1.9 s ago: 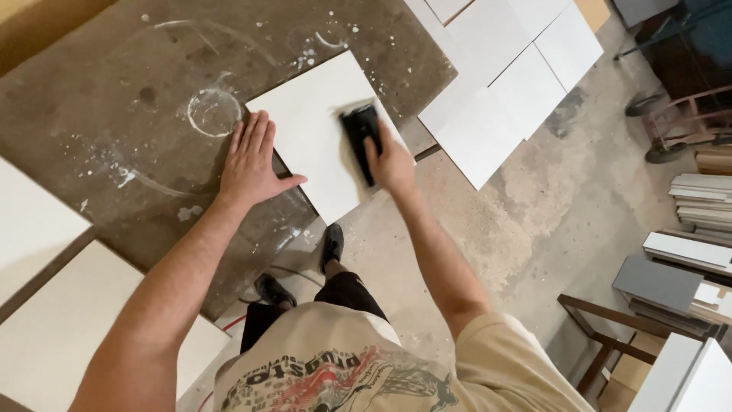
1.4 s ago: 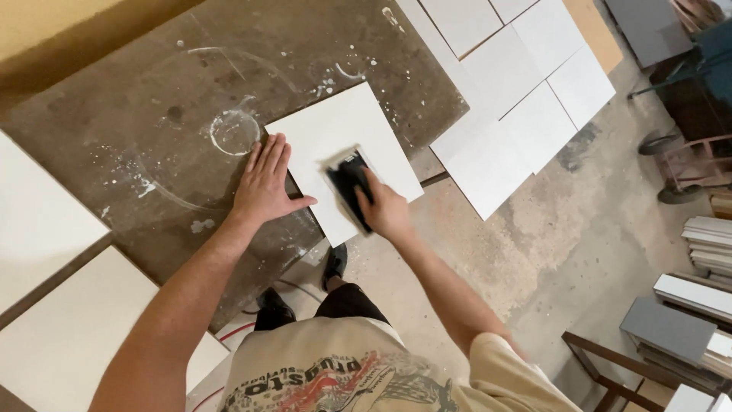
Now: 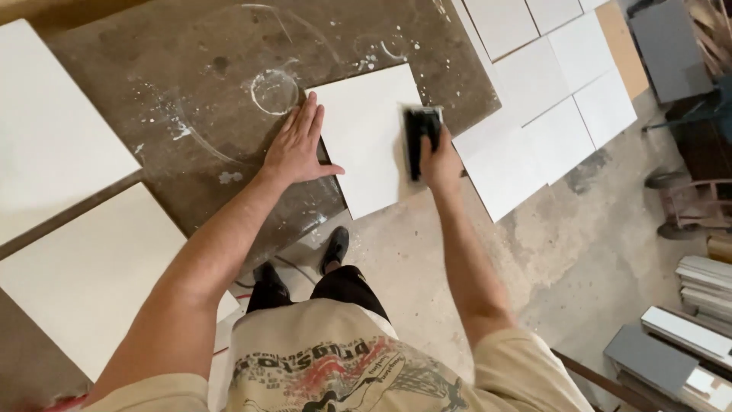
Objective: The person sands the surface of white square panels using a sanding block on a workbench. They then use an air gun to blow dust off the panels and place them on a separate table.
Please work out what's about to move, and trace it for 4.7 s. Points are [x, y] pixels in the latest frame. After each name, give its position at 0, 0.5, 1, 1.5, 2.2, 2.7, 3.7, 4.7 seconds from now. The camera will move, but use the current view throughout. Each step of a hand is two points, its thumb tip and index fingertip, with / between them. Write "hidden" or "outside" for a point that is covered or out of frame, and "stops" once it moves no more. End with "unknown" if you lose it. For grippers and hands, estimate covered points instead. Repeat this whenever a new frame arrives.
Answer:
black sanding block: [422, 141] [388, 151] [396, 54] [459, 78] [459, 78] [459, 78] [386, 98] [368, 153]
white square panel: [372, 138] [372, 138] [372, 138] [372, 141] [389, 150] [372, 149] stops
left hand: [345, 177]/[322, 108] [348, 178]/[324, 111] [346, 173]/[323, 108] [351, 99]/[343, 71] [364, 193]/[373, 212] [370, 210]/[385, 226] [339, 176]/[324, 110] [337, 171]/[315, 97]
right hand: [426, 138]/[440, 124] [391, 151]/[405, 138] [402, 51]/[412, 36] [480, 161]/[479, 159] [387, 95]/[383, 85] [391, 67]/[405, 53] [388, 95]/[404, 84] [370, 155]/[384, 136]

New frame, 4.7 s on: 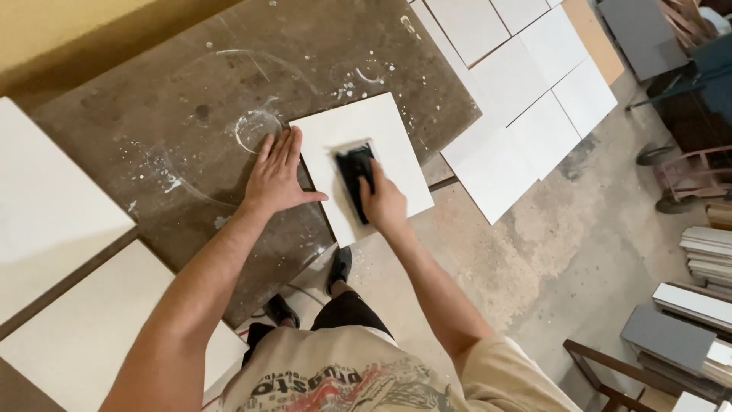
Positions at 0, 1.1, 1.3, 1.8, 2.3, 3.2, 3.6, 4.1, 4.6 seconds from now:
black sanding block: [358, 179] [381, 186] [412, 181] [379, 114] [398, 77] [399, 30] stops
left hand: [329, 201]/[300, 132] [332, 202]/[304, 135] [333, 203]/[305, 136] [332, 205]/[305, 135] [332, 206]/[306, 135] [324, 214]/[316, 194] [143, 406]/[142, 403] outside outside
right hand: [360, 179]/[372, 159] [387, 190]/[398, 170] [421, 182]/[428, 165] [383, 110]/[396, 95] [407, 70]/[419, 64] [397, 222]/[368, 227] [285, 320]/[269, 314] outside outside

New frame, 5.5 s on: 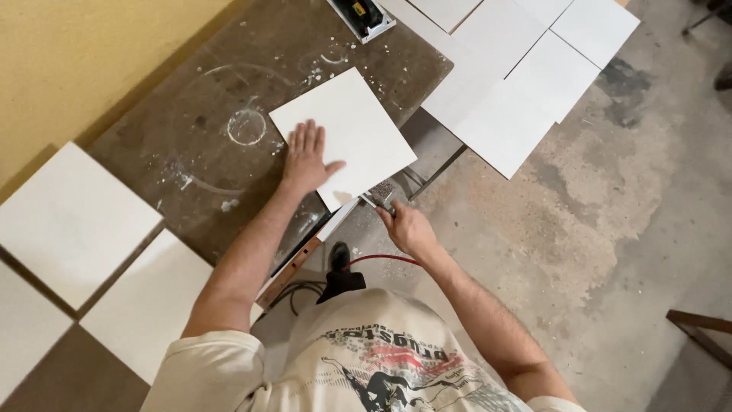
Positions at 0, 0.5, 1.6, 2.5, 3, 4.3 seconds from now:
metal air gun with red hose: [381, 205] [394, 156] [387, 115] [373, 175] [344, 156] [413, 176]
left hand: [346, 163]/[322, 130] [379, 183]/[388, 149] [368, 90]/[354, 63] [336, 143]/[332, 105] [311, 131]/[291, 94] [301, 98]/[275, 73]
right hand: [375, 212]/[390, 217] [386, 163]/[402, 177] [379, 121]/[392, 135] [368, 185]/[384, 189] [343, 166]/[358, 176] [394, 180]/[398, 196]

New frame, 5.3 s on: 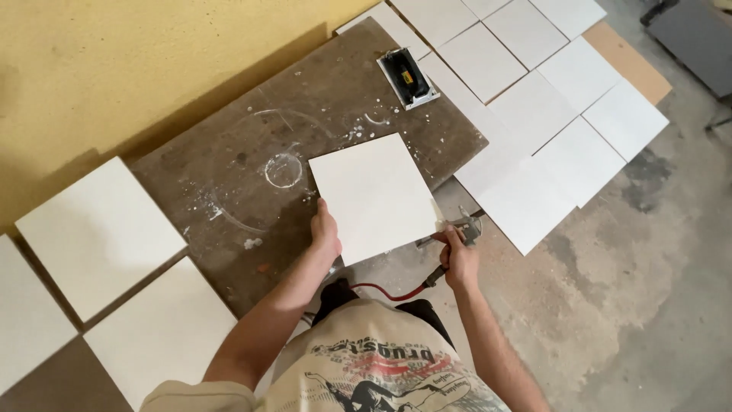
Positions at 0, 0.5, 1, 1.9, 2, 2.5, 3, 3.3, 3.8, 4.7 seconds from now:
white square panel: [375, 197] [327, 356] outside outside outside outside outside outside outside outside
metal air gun with red hose: [463, 232] [458, 272] outside outside outside outside outside outside outside outside
left hand: [323, 193]/[327, 209] outside/[294, 394] outside outside outside outside outside outside outside outside
right hand: [450, 225]/[435, 233] [450, 267]/[433, 275] outside outside outside outside outside outside outside outside

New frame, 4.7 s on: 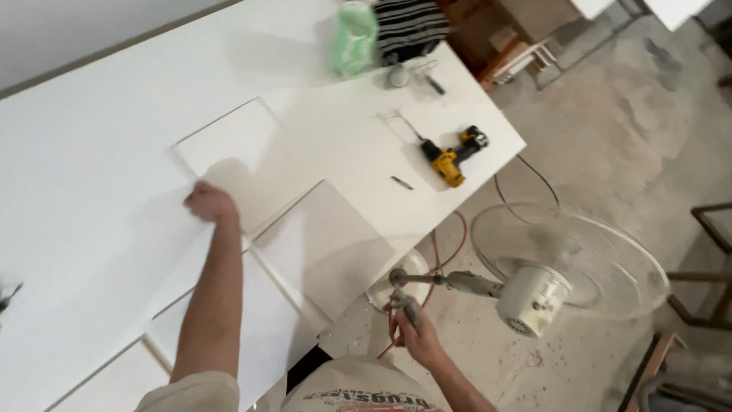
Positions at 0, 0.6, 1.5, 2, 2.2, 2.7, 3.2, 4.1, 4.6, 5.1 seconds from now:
white square panel: [595, 5] [595, 5] [595, 5] [595, 5] [595, 5] outside outside outside stops
metal air gun with red hose: [408, 309] outside outside outside outside outside outside outside outside outside
left hand: [192, 187]/[195, 193] outside [664, 209]/[658, 215] [613, 43]/[592, 54] [571, 16]/[551, 31] [611, 9]/[604, 4] outside outside outside outside
right hand: [399, 310]/[391, 299] outside outside outside outside outside outside outside outside outside

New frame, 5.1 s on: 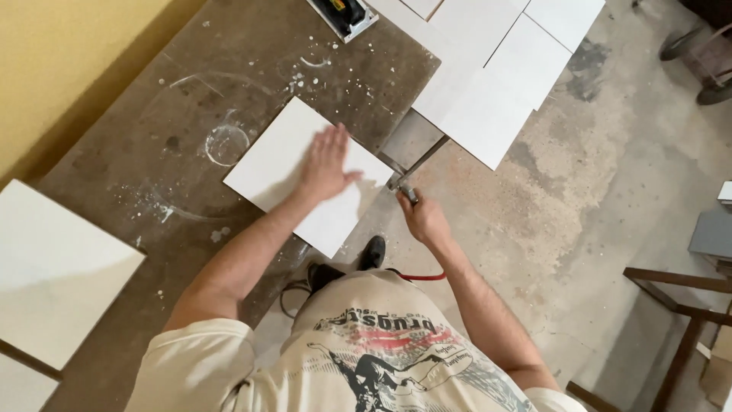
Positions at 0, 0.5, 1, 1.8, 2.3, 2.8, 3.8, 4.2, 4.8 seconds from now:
white square panel: [309, 176] [309, 176] [309, 176] [309, 176] [309, 176] [309, 176] [317, 176] [327, 175] outside
metal air gun with red hose: [407, 192] [382, 173] [340, 153] [327, 196] [377, 239] [389, 185] [418, 161] [419, 152] [358, 373]
left hand: [363, 176]/[347, 133] [359, 165]/[345, 129] [330, 168]/[303, 128] [338, 228]/[311, 192] [362, 248]/[357, 202] [365, 167]/[356, 129] [314, 244]/[323, 246] [311, 228]/[318, 229] outside
right hand: [394, 196]/[407, 202] [374, 178]/[386, 186] [333, 160]/[352, 167] [318, 206]/[339, 209] [368, 243]/[383, 253] [378, 190]/[391, 202] [408, 166]/[401, 169] [404, 163]/[412, 181] [359, 395]/[357, 393]

